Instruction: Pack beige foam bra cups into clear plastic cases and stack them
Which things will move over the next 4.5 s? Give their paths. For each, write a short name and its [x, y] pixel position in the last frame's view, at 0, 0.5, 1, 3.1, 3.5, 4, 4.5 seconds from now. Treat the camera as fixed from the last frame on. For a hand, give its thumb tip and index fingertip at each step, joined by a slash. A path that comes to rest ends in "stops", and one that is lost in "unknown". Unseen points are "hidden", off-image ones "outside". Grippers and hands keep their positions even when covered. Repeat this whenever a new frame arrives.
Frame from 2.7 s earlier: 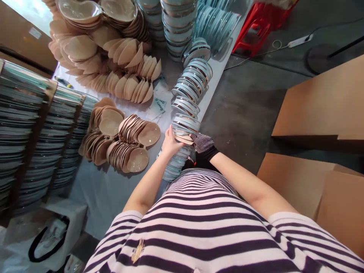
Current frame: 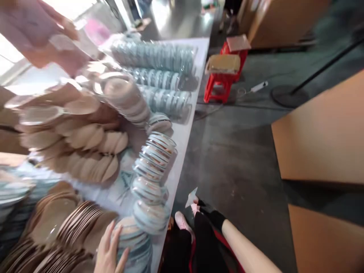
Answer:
small white packet: hidden outside outside [121, 234] [130, 234] [138, 235] hidden
left hand: [125, 240]/[122, 223] outside/[145, 240] outside/[119, 272] [133, 243]/[125, 226] [135, 246]/[126, 243] [135, 248]/[130, 242] [138, 248]/[129, 225]

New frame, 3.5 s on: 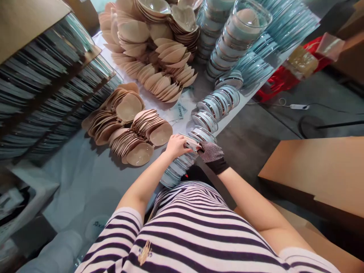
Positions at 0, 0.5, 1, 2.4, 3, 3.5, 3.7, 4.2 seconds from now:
left hand: [191, 152]/[185, 148] [192, 152]/[188, 148] [192, 154]/[189, 140] [196, 151]/[188, 132] [195, 150]/[186, 133] [194, 146]/[188, 131] [192, 147]/[187, 131] [184, 168]/[182, 147]

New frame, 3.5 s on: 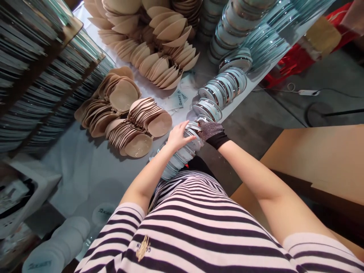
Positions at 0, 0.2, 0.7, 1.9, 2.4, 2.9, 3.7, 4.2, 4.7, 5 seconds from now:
beige foam bra cup pair: hidden hidden [148, 136] [145, 136] [144, 137] [120, 155] [153, 187] [166, 164] [167, 145] [167, 138]
left hand: [194, 136]/[189, 120] [192, 138]/[188, 120] [184, 159]/[182, 138] [153, 138]/[152, 137] [148, 140]/[151, 139] [132, 135]/[138, 139] [162, 168]/[167, 158] unknown
right hand: [195, 129]/[198, 122] [196, 130]/[197, 123] [208, 130]/[215, 118] [162, 124]/[159, 123] unknown

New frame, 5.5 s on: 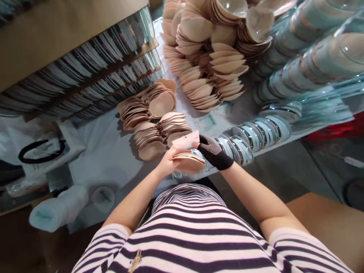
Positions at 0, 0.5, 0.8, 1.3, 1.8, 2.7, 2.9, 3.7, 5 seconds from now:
beige foam bra cup pair: [189, 162] [184, 198] [190, 200] [191, 196] [191, 200] [191, 175] [199, 174] [209, 182] [204, 180]
small white packet: [187, 141] [190, 183] [194, 182] [201, 178] [194, 185] [192, 174] [199, 176] [205, 183] hidden
left hand: [186, 158]/[188, 153] [184, 195]/[191, 191] [188, 197]/[195, 192] [190, 191]/[196, 188] [191, 195]/[196, 193] [194, 176]/[190, 164] [194, 169]/[186, 154] [198, 175]/[200, 170] [197, 170]/[197, 168]
right hand: [193, 142]/[188, 139] [193, 185]/[191, 175] [200, 182]/[187, 179] [203, 189]/[205, 171] [199, 185]/[194, 180] [203, 186]/[211, 168] [199, 182]/[199, 172] [208, 185]/[208, 179] [207, 188]/[210, 179]

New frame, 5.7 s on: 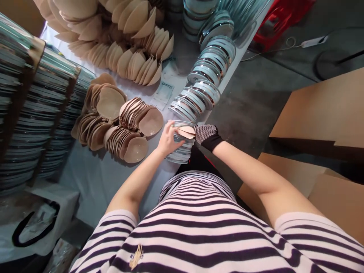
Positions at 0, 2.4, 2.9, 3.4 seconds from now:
left hand: [183, 140]/[180, 130] [187, 142]/[189, 132] [186, 135]/[187, 121] [172, 103]/[172, 95]

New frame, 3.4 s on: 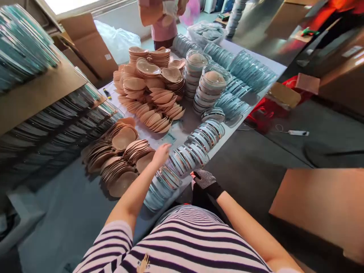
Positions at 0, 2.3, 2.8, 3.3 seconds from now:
stack of filled clear plastic cases: [209, 89] [260, 65] [359, 4] [306, 28]
left hand: [169, 151]/[171, 145] [223, 69]/[219, 72] [287, 49]/[299, 46] unknown
right hand: [192, 175]/[190, 175] [296, 65]/[307, 44] outside [307, 37]/[308, 25]

